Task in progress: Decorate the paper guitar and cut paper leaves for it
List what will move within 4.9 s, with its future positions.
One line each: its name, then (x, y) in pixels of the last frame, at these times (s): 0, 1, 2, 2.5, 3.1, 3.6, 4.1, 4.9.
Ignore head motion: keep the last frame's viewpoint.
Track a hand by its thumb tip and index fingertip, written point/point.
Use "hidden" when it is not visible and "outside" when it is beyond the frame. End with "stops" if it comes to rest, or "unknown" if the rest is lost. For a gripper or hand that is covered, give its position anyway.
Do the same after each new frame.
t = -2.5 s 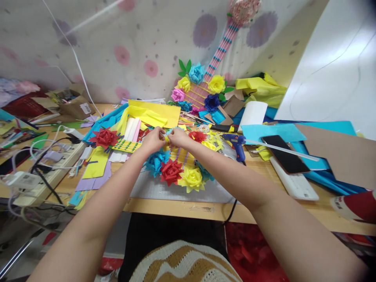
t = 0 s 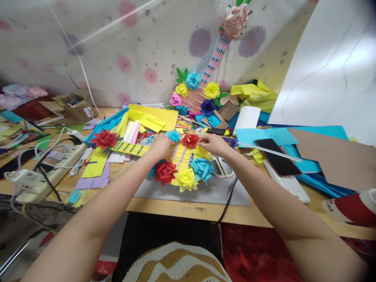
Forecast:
blue hot glue gun: (231, 143) (231, 143) (229, 135) (229, 135) (228, 135) (231, 133) (202, 131) (184, 137)
left hand: (172, 147)/(173, 147) (171, 146)/(172, 147) (168, 145)/(166, 146) (170, 145)/(168, 142) (192, 136)/(188, 134) (152, 125)/(144, 120) (157, 139)/(153, 136) (165, 145)/(162, 146)
right hand: (198, 144)/(198, 146) (231, 160)/(232, 162) (222, 141)/(225, 144) unknown

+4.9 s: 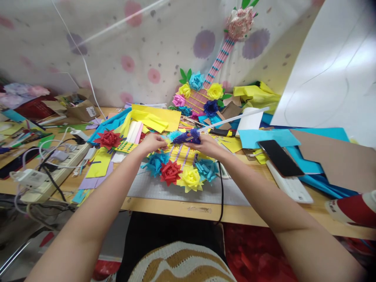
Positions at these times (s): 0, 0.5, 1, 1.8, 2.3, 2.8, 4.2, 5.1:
blue hot glue gun: (190, 138) (190, 137) (198, 134) (203, 136) (236, 132) (229, 143) stops
left hand: (170, 146)/(167, 146) (171, 146)/(166, 147) (173, 144)/(170, 146) (177, 142)/(174, 145) (164, 131)/(163, 130) (163, 140)/(160, 140) (152, 146)/(149, 149) (159, 149)/(154, 147)
right hand: (185, 144)/(186, 140) (186, 143)/(188, 139) (192, 140)/(195, 140) (198, 143)/(199, 142) (226, 138)/(230, 140) (224, 149)/(230, 148) (175, 138)/(175, 136) (177, 139)/(175, 138)

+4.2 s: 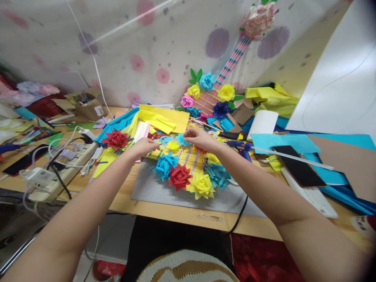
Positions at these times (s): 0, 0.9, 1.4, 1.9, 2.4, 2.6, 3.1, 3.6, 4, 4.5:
left hand: (161, 148)/(157, 150) (167, 151)/(162, 149) (169, 151)/(164, 149) (170, 150)/(167, 149) (169, 149)/(166, 148) (169, 149)/(165, 148) (173, 151)/(169, 150) (162, 147)/(159, 142) (171, 152)/(165, 138) (168, 153)/(163, 139)
right hand: (184, 140)/(184, 138) (186, 141)/(184, 140) (191, 142)/(189, 141) (192, 142)/(190, 141) (196, 141)/(193, 141) (196, 142)/(194, 142) (198, 143)/(194, 143) (200, 144)/(196, 144) (202, 146)/(199, 145) (204, 146)/(200, 146)

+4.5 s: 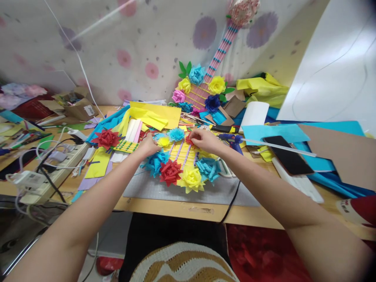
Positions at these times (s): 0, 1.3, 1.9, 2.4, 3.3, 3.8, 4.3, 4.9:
white-handled scissors: (225, 171) (225, 171) (225, 171) (225, 162) (236, 154) (228, 144) (227, 144) (229, 148)
left hand: (160, 149)/(154, 136) (158, 140)/(146, 131) (150, 128)/(150, 128) (177, 143)/(177, 137) (183, 118)/(182, 119) (195, 145)/(195, 134) (195, 123)/(193, 126) (181, 144)/(178, 137)
right hand: (194, 141)/(190, 141) (195, 140)/(191, 141) (201, 140)/(199, 139) (222, 162)/(228, 157) (231, 155)/(237, 155) (226, 151)/(230, 147) (224, 150)/(229, 147) (223, 155)/(229, 149)

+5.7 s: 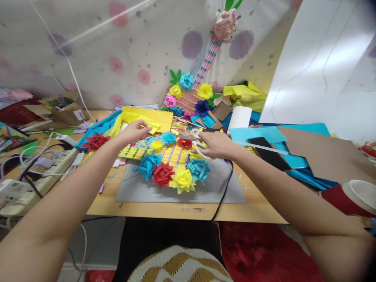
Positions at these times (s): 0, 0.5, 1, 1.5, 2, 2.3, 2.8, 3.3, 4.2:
white-handled scissors: (196, 143) (176, 143) (175, 141) (165, 137) (170, 140) (177, 144) (172, 140) (181, 140) (176, 151)
left hand: (152, 130)/(148, 131) (153, 137)/(150, 139) (145, 139)/(142, 135) (137, 128)/(136, 131) (153, 139)/(149, 141) (139, 129)/(139, 136) (151, 138)/(143, 141) (155, 150)/(152, 151) (132, 141)/(127, 141)
right hand: (194, 149)/(201, 142) (179, 148)/(184, 141) (177, 146)/(183, 140) (168, 143)/(175, 139) (169, 146)/(178, 140) (178, 151)/(185, 144) (174, 144)/(181, 142) (181, 142)/(188, 140) (177, 156)/(182, 148)

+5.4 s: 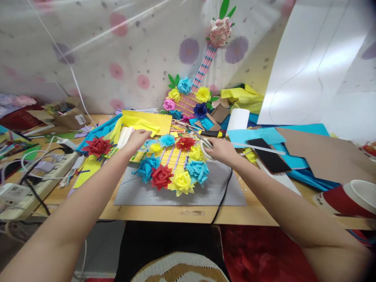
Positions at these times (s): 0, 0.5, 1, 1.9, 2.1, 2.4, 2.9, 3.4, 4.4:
white-handled scissors: (203, 143) (199, 142) (204, 144) (214, 165) (214, 168) stops
yellow paper guitar with flowers: (172, 159) (172, 159) (172, 159) (172, 159) (172, 159) (172, 159) (172, 159) (172, 159) (162, 146)
left hand: (153, 132)/(150, 139) (164, 144)/(161, 144) (146, 135)/(141, 135) (124, 131)/(119, 131) (129, 130)/(129, 127) (137, 130)/(132, 128) (136, 129)/(131, 126) (140, 159)/(145, 137) (130, 135)/(138, 118)
right hand: (204, 147)/(208, 146) (201, 147)/(205, 147) (205, 148)/(209, 149) (212, 164)/(221, 163) (194, 148)/(201, 148) (171, 135)/(169, 134) (180, 131)/(179, 138) (191, 135)/(194, 134) (193, 131)/(186, 137)

